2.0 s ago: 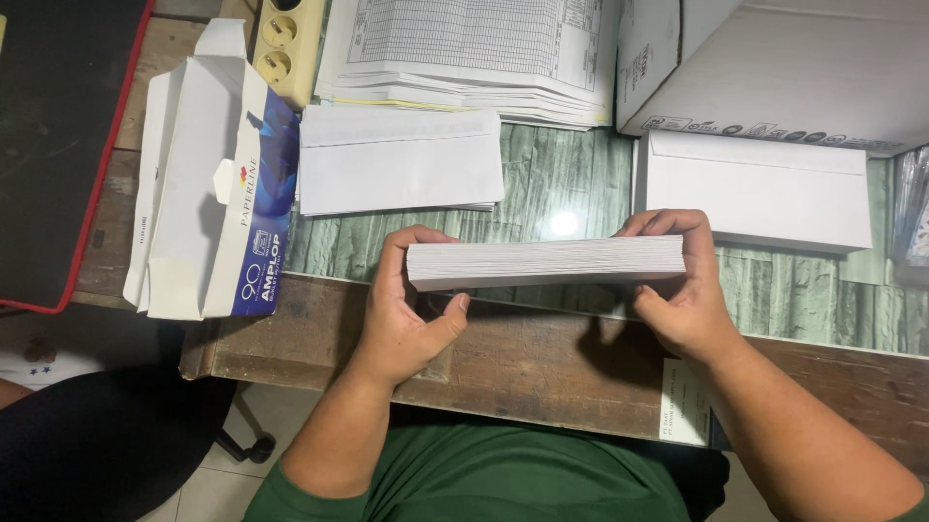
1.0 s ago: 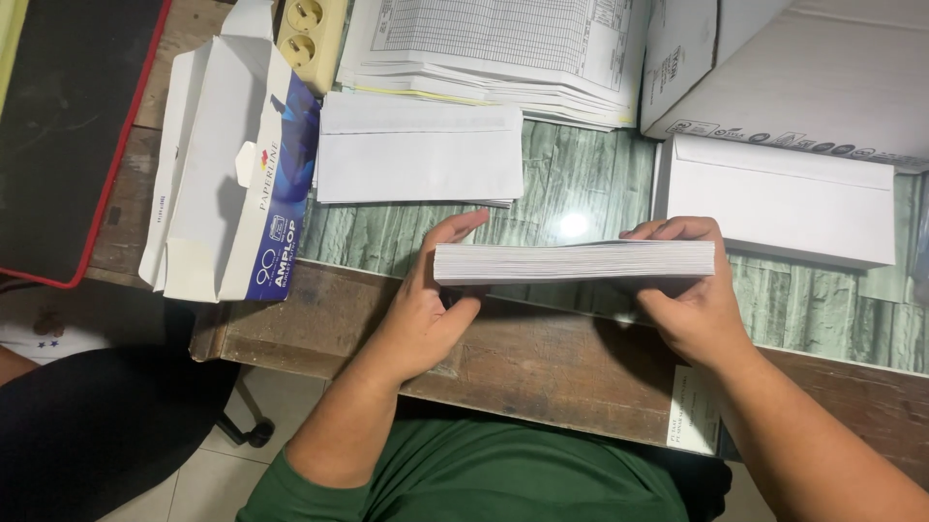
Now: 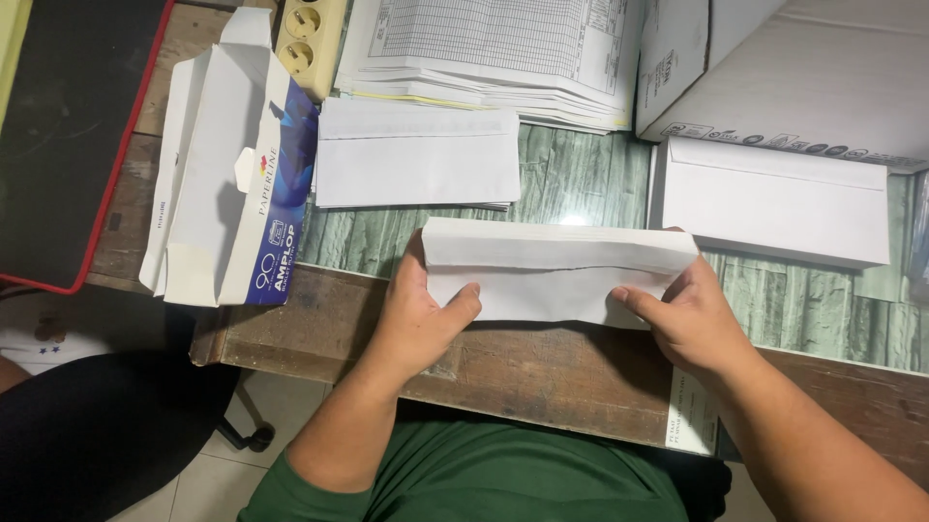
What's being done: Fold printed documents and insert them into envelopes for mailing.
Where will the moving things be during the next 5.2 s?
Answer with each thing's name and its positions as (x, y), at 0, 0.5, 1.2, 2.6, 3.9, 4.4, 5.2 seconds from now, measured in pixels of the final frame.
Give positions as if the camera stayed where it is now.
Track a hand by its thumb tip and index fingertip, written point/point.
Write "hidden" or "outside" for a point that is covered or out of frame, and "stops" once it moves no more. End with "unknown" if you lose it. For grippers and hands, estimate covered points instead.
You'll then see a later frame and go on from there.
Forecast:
thick stack of white envelopes: (556, 273) (565, 269) (578, 282) (565, 293) (566, 301) stops
thin stack of white envelopes: (417, 154) (417, 154) (429, 156) (431, 178) (434, 225) stops
left hand: (476, 296)/(457, 253) (518, 290)/(439, 204) (415, 149)/(407, 123) (445, 217)/(427, 127) (454, 246)/(428, 150) (450, 246)/(428, 160) (443, 244)/(425, 167)
right hand: (613, 296)/(626, 252) (619, 308)/(634, 266) (661, 302)/(669, 240) (639, 307)/(638, 247) (653, 316)/(652, 252) stops

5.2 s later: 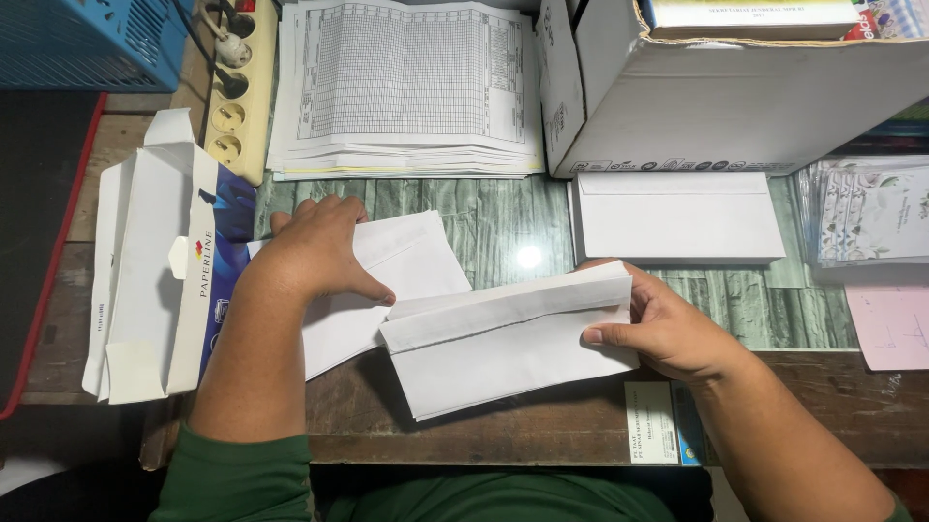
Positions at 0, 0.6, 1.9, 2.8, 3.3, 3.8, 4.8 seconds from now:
thick stack of white envelopes: (511, 341) (514, 344) (504, 370) (504, 327) (498, 314) (491, 311) (491, 306)
thin stack of white envelopes: (374, 287) (369, 289) (423, 252) (461, 290) (460, 290) (450, 289) hidden
left hand: (386, 302)/(360, 231) (375, 280)/(356, 254) (378, 257)/(394, 265) (432, 304)/(454, 277) (418, 308)/(417, 277) (388, 365)/(300, 275) (446, 371)/(370, 277)
right hand: (589, 340)/(578, 280) (596, 345)/(581, 284) (595, 369)/(570, 343) (564, 327)/(555, 298) (573, 314)/(564, 289) (566, 320)/(589, 272) (578, 323)/(584, 259)

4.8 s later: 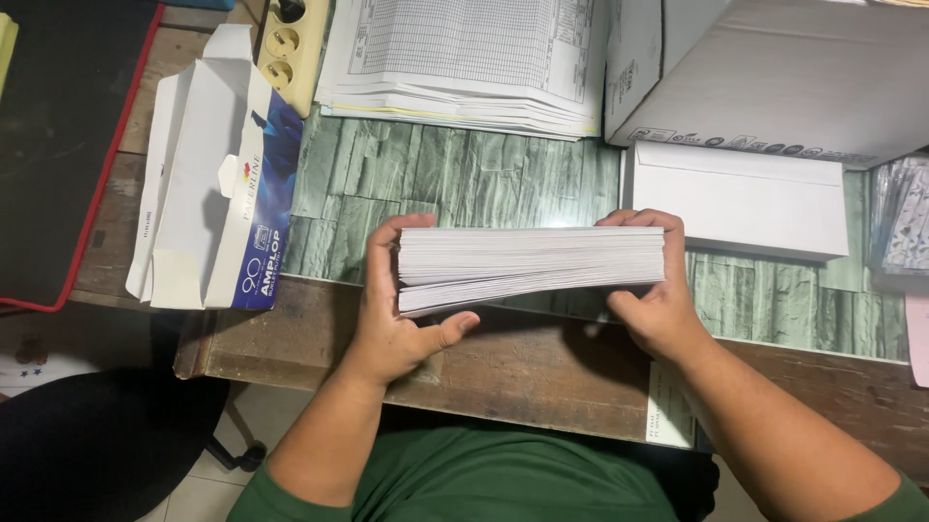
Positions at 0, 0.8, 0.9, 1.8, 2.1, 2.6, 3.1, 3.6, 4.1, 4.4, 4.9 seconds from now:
thick stack of white envelopes: (531, 264) (520, 274) (516, 262) (511, 259) (450, 177) (411, 164) (407, 160) stops
left hand: (480, 321)/(414, 218) (432, 290)/(413, 252) (426, 290)/(412, 254) (425, 299)/(400, 238) (363, 195)/(322, 127) (336, 183)/(312, 130) (327, 174)/(318, 132) (389, 179)/(342, 134) (493, 237)/(524, 185) (493, 218)/(505, 195) (499, 217)/(497, 210)
right hand: (615, 295)/(633, 230) (586, 292)/(616, 247) (598, 286)/(616, 244) (585, 302)/(587, 253) (518, 234)/(531, 184) (489, 189)/(516, 136) (468, 189)/(519, 123) (634, 270)/(640, 201) (668, 253)/(672, 196) (648, 255)/(648, 207) (677, 247)/(674, 233)

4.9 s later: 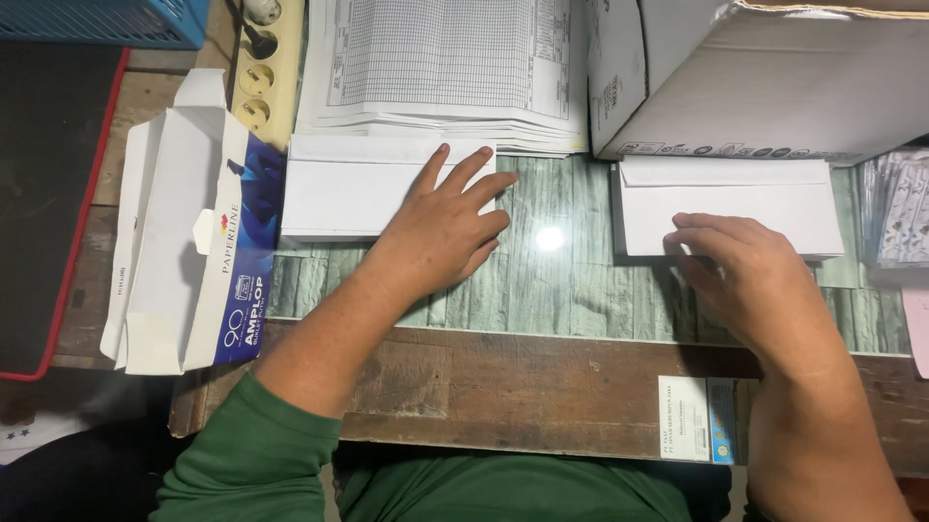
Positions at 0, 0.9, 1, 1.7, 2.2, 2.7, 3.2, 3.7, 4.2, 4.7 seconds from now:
single white envelope: (729, 207) (564, 293) (561, 282) (608, 256) (601, 252) (690, 218) (757, 261) (593, 318) (504, 390) (478, 313)
folded printed form: hidden hidden hidden hidden hidden (516, 237) (528, 357) (479, 395) stops
left hand: (494, 242)/(491, 235) (566, 294)/(537, 206) (558, 283)/(537, 222) (519, 251)/(532, 238) (550, 279)/(527, 238) (481, 227)/(504, 209) (538, 304)/(548, 300) (546, 286)/(550, 268) (512, 305)/(537, 304) (399, 173)/(457, 206)
right hand: (676, 260)/(672, 247) (558, 370)/(574, 376) (575, 362)/(564, 357) (625, 282)/(631, 240) (606, 285)/(615, 249) (716, 245)/(805, 191) (763, 283)/(810, 231) (595, 306)/(612, 305) (596, 442)/(546, 306) (587, 322)/(505, 199)

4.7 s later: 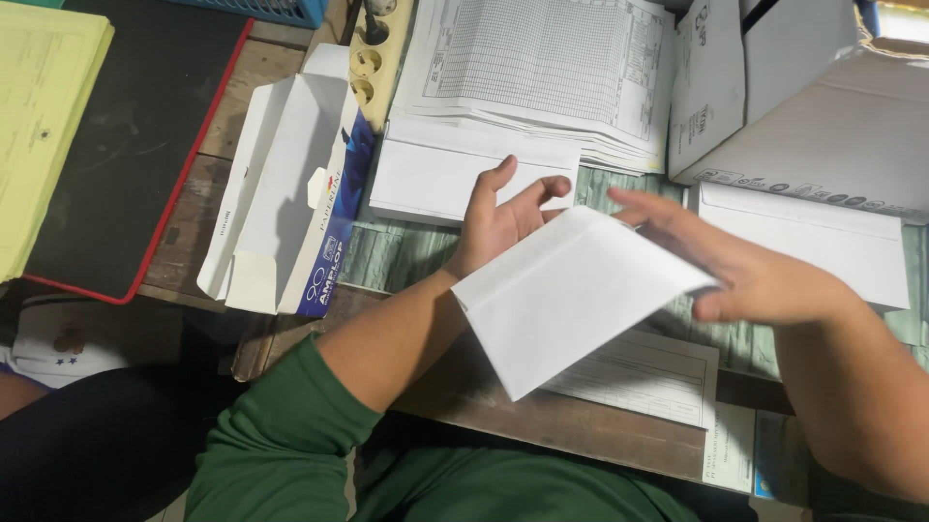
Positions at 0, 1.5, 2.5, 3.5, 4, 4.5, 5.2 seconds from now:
single white envelope: (578, 294) (657, 79) (467, 177) stops
folded printed form: (624, 373) (624, 373) (624, 373) (624, 373) (624, 373) (624, 373) (665, 367)
left hand: (514, 158)/(559, 198) (500, 247)/(482, 128) (613, 397)/(586, 353) (611, 395)/(597, 341) (612, 394)/(601, 341) (610, 393)/(596, 340) (585, 397)/(604, 320)
right hand: (698, 312)/(611, 195) (707, 74)/(605, 80) (506, 235)/(502, 150) (507, 234)/(497, 148) (504, 239)/(499, 147) (504, 242)/(503, 141) (791, 349)/(773, 234)

